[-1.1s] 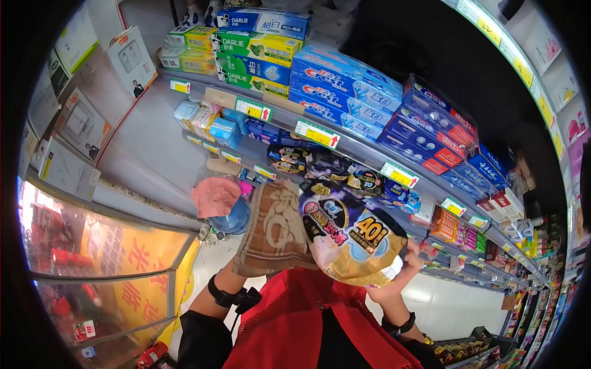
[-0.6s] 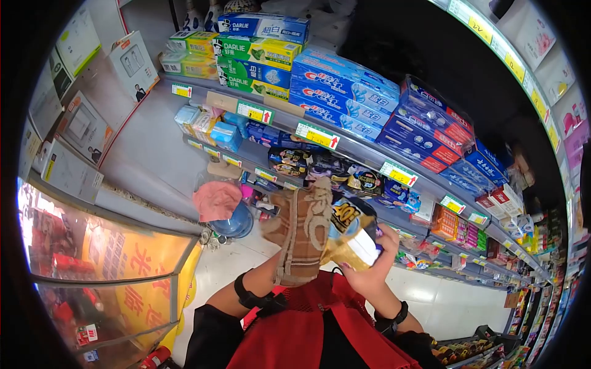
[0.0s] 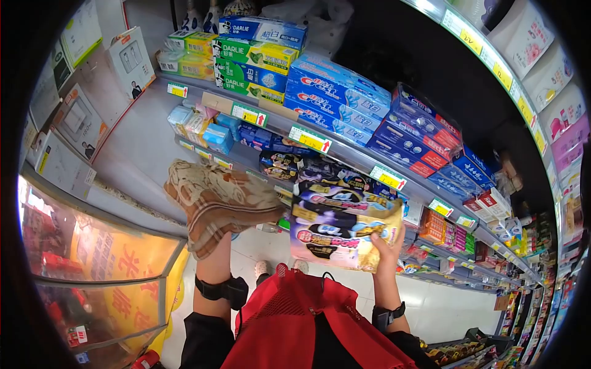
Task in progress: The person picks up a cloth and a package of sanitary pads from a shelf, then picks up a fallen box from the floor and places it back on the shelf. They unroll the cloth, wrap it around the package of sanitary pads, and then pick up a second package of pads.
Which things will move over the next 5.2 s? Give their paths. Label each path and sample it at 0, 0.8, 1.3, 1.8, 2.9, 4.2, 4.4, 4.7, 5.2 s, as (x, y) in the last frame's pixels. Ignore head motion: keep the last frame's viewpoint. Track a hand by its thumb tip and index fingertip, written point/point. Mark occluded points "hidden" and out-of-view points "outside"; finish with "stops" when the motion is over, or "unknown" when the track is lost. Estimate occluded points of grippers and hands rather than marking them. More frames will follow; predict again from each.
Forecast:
brown patterned cloth: (220, 203) (277, 244) (247, 229) (261, 222) (298, 244) (293, 287) (285, 280) (250, 275) (231, 241)
purple and gold sanitary pad package: (345, 228) (346, 222) (321, 230) (306, 255) (327, 285) (319, 302) (333, 264) (316, 252) (289, 249)
left hand: (229, 211)/(213, 192) (306, 245)/(305, 221) (252, 217)/(261, 201) (276, 218)/(287, 202) (323, 244)/(341, 219) (309, 275)/(316, 238) (298, 290)/(313, 264) (280, 265)/(283, 241) (252, 217)/(266, 208)
right hand: (373, 235)/(392, 217) (376, 236)/(363, 226) (353, 245)/(359, 229) (334, 300)/(343, 281) (351, 314)/(335, 288) (339, 253)/(328, 259) (345, 242)/(332, 250) (352, 226)/(338, 231) (317, 240)/(322, 226)

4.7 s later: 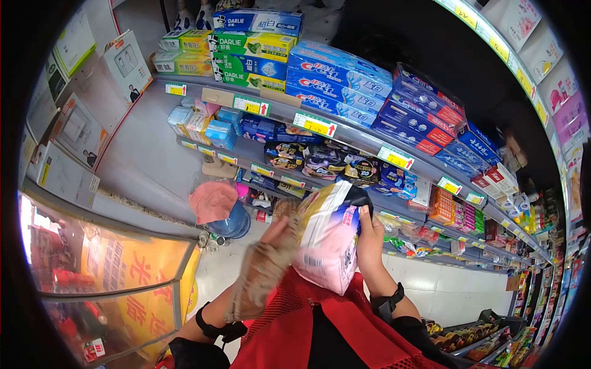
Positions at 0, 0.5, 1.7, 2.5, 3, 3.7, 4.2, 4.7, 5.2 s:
brown patterned cloth: (265, 266) (242, 234) (333, 252) (334, 241) (317, 229) hidden hidden hidden (306, 240)
purple and gold sanitary pad package: (330, 237) (303, 237) (359, 273) (365, 251) (364, 236) (402, 233) (384, 234) (384, 221) (374, 219)
left hand: (295, 253)/(296, 228) (262, 207)/(276, 198) (350, 237)/(355, 207) (351, 253)/(361, 224) (337, 239)/(340, 215) (388, 237)/(391, 218) (383, 244)/(386, 226) (375, 232)/(375, 214) (352, 224)/(351, 206)
right hand: (364, 208)/(350, 214) (331, 224)/(334, 210) (368, 218)/(367, 209) (387, 220)/(377, 218) (392, 212)/(383, 215) (447, 232)/(437, 225) (432, 225)/(423, 218) (432, 212)/(424, 203) (420, 208)/(411, 201)

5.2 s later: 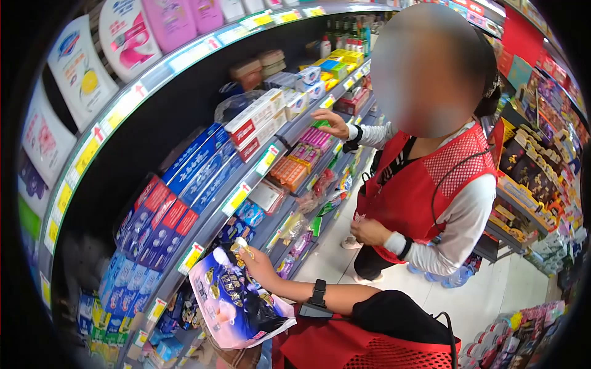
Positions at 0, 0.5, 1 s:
brown patterned cloth: (237, 356) outside hidden
purple and gold sanitary pad package: (238, 297) (231, 323) (244, 349)
left hand: (237, 316)/(226, 306) (227, 335)/(218, 324) (239, 349)/(232, 338)
right hand: (241, 249)/(237, 250) (234, 286)/(233, 283) (219, 309)/(208, 309)

